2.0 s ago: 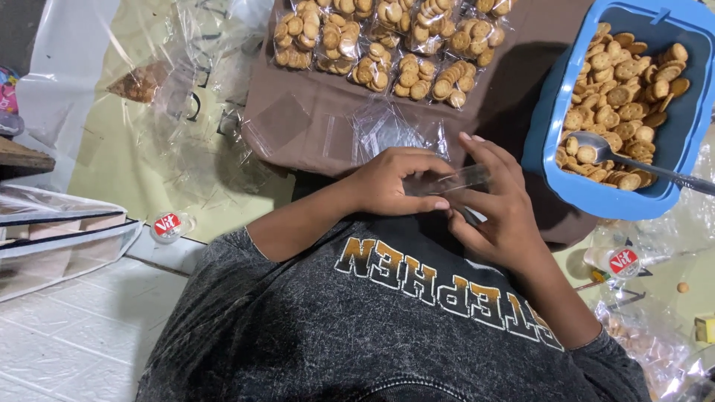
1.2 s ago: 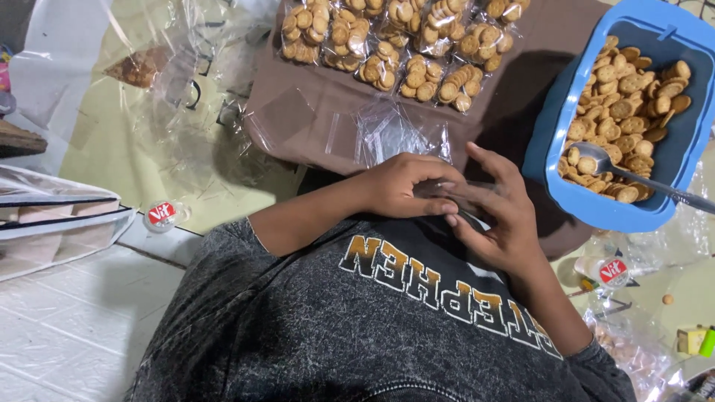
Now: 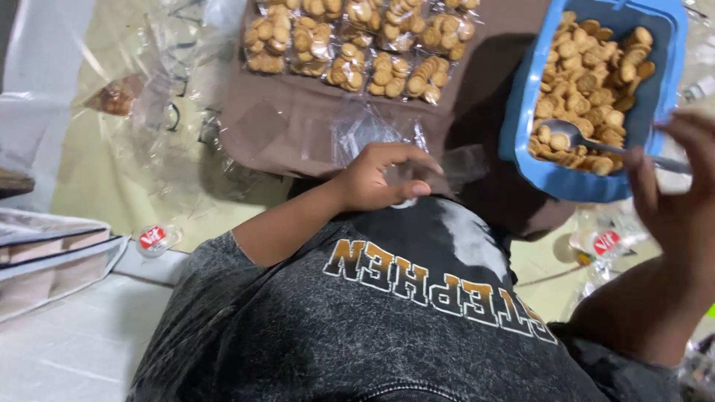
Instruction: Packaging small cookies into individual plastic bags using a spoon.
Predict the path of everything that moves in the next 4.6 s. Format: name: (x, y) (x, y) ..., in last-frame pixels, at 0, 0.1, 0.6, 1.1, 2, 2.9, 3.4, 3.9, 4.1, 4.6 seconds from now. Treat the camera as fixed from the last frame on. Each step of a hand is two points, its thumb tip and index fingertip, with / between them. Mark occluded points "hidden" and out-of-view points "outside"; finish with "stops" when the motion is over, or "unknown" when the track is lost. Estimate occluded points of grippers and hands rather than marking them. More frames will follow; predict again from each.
metal spoon: (603, 146) (603, 146) (600, 148) (619, 88) (621, 113) (543, 137) (600, 111) (622, 112) (624, 109) (623, 119)
small clear plastic bag: (436, 170) (435, 164) (429, 148) (433, 149) (467, 162) (467, 169) stops
left hand: (426, 188)/(436, 172) (426, 185)/(438, 168) (414, 164)/(433, 157) (415, 160)/(435, 151) (459, 139)/(487, 147) (457, 149)/(496, 142) (455, 147)/(495, 139) (455, 149)/(492, 145) stops
right hand: (638, 151)/(661, 126) (645, 141)/(677, 118) (631, 160)/(669, 127) (663, 93)/(662, 108) (659, 118)/(682, 115) (608, 126)/(632, 147) (632, 111)/(655, 108) (635, 113)/(663, 111) (659, 109)/(682, 109) (671, 126)/(691, 117)

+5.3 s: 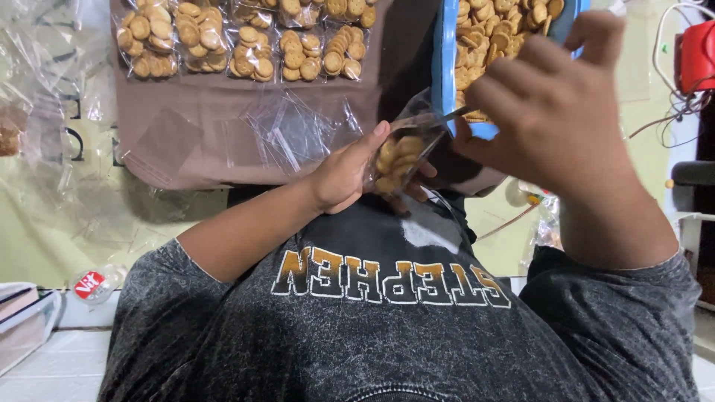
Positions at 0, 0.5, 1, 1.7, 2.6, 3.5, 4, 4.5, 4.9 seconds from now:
metal spoon: (445, 117) (432, 128) (484, 86) (536, 44) (509, 87) (463, 89) (438, 120) (554, 71) (499, 67)
small clear plastic bag: (402, 147) (393, 149) (391, 146) (394, 145) (397, 152) (396, 142) (395, 147) (385, 143) (382, 144)
left hand: (383, 124)/(430, 137) (379, 121)/(423, 109) (374, 120)/(420, 110) (375, 121)/(419, 110) (381, 126)/(427, 125) (374, 123)/(425, 129) (373, 129)/(421, 116) (394, 158)/(415, 136) (377, 134)/(413, 134)
right hand: (462, 101)/(502, 106) (472, 95)/(525, 109) unknown

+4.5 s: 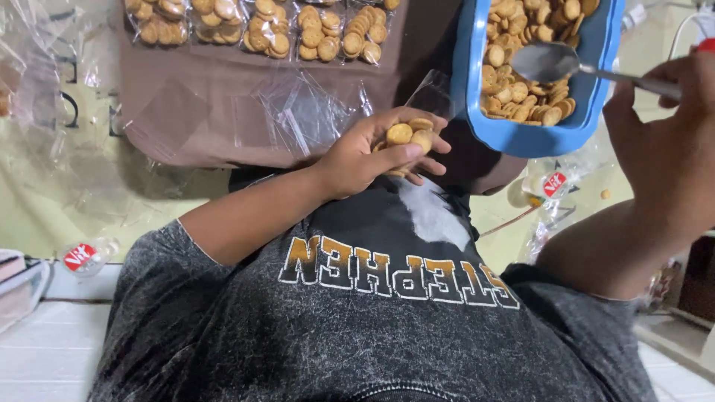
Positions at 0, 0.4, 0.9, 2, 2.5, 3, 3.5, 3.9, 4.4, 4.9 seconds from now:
metal spoon: (587, 69) (532, 59) stops
small clear plastic bag: (411, 132) (409, 132) (404, 141) (400, 151) (405, 157) (402, 154) (405, 158) (396, 167) (397, 159) (387, 131)
left hand: (420, 148)/(442, 126) (407, 121)/(441, 124) (400, 124)/(435, 121) (399, 135)/(398, 133) (406, 148)/(401, 150) (396, 134)/(392, 135) (404, 137)/(411, 138) (396, 135)/(403, 145) (399, 154)/(406, 133) (376, 119)/(388, 96)
right hand: (631, 82)/(654, 86) (569, 97)/(579, 83) (442, 139)/(440, 133) (429, 146)/(417, 128) (420, 145)/(412, 130) (434, 140)/(412, 123) (434, 139)/(418, 130) (425, 141)/(412, 127) (432, 132)/(414, 121) (393, 159)/(403, 123)

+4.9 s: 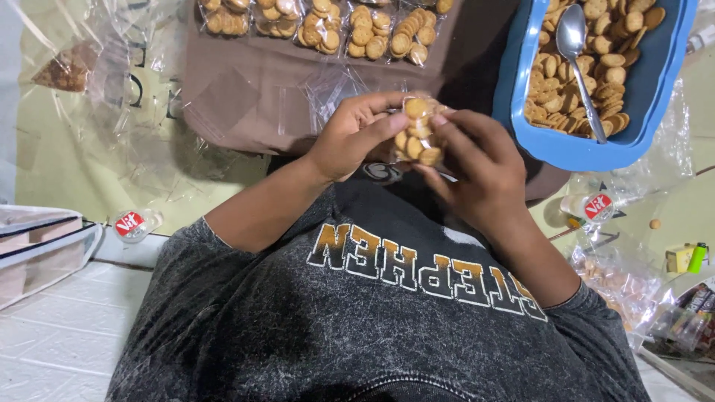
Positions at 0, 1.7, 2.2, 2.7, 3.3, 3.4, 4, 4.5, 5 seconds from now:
small clear plastic bag: (419, 132) outside outside hidden hidden hidden hidden hidden hidden
small clear plastic bag: hidden hidden hidden hidden (350, 108) (352, 105) (380, 132) (399, 124) (408, 131)
left hand: (409, 120)/(423, 98) outside (360, 1)/outside unknown
right hand: (422, 160)/(435, 124) (422, 155)/(407, 138) (424, 154)/(407, 137) (423, 151)/(412, 137) (422, 145)/(413, 130) (418, 146)/(411, 128) (409, 138)/(425, 93) (434, 122)/(438, 120) (440, 111)/(435, 112)

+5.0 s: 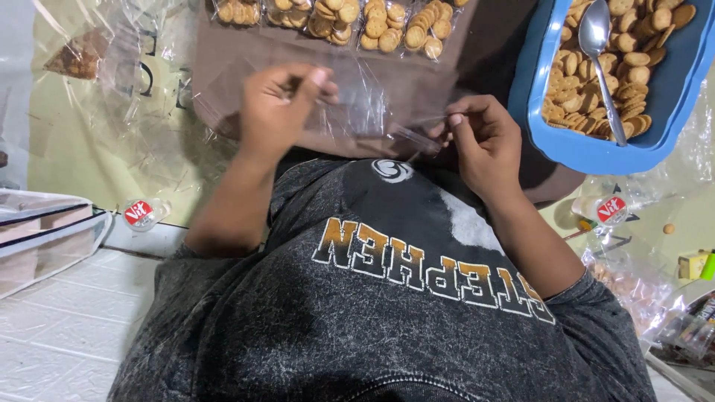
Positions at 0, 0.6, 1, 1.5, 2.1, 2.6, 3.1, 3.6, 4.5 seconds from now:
small clear plastic bag: (422, 132) (421, 131) (412, 161) (410, 153) (400, 161) (414, 148) (418, 133) (407, 127) (409, 134)
left hand: (324, 78)/(328, 79) (342, 95)/(340, 100) (416, 176)/(413, 153) (422, 154)/(421, 131) (405, 118)/(412, 121) (416, 185)/(418, 122) (389, 128)/(394, 124) (395, 121)/(382, 68) (411, 153)/(406, 115)
right hand: (456, 112)/(452, 112) (430, 135)/(463, 75) (424, 164)/(424, 155) (439, 151)/(421, 137) (427, 175)/(424, 153) (425, 156)/(432, 153) (439, 146)/(432, 138) (440, 154)/(436, 121) (451, 182)/(453, 147)

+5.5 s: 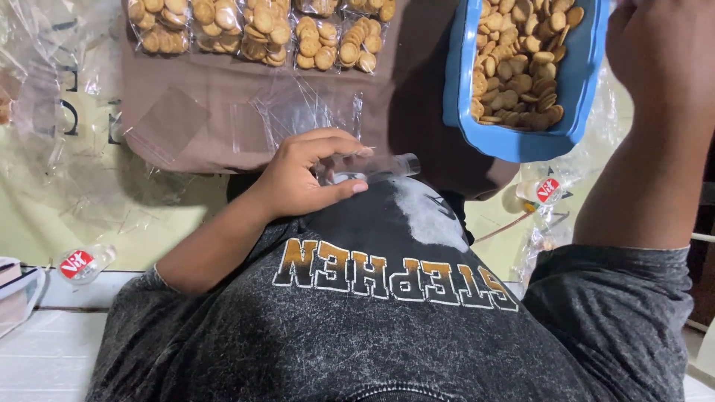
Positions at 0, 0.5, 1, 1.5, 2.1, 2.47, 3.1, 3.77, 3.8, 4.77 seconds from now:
metal spoon: hidden hidden (544, 4) (561, 45) (507, 91) (501, 97) (479, 118) (424, 128) (423, 127) hidden
small clear plastic bag: (374, 168) (373, 169) (377, 159) (407, 112) (411, 123) (408, 127) (398, 144) (392, 145) (392, 145) (347, 140)
left hand: (365, 186)/(366, 155) (366, 188)/(369, 155) (368, 177)/(372, 144) (401, 135)/(401, 108) (404, 148)/(404, 118) (404, 153)/(399, 120) (397, 142)/(391, 130) (383, 134)/(389, 126) (383, 135)/(389, 127) (336, 135)/(372, 110)

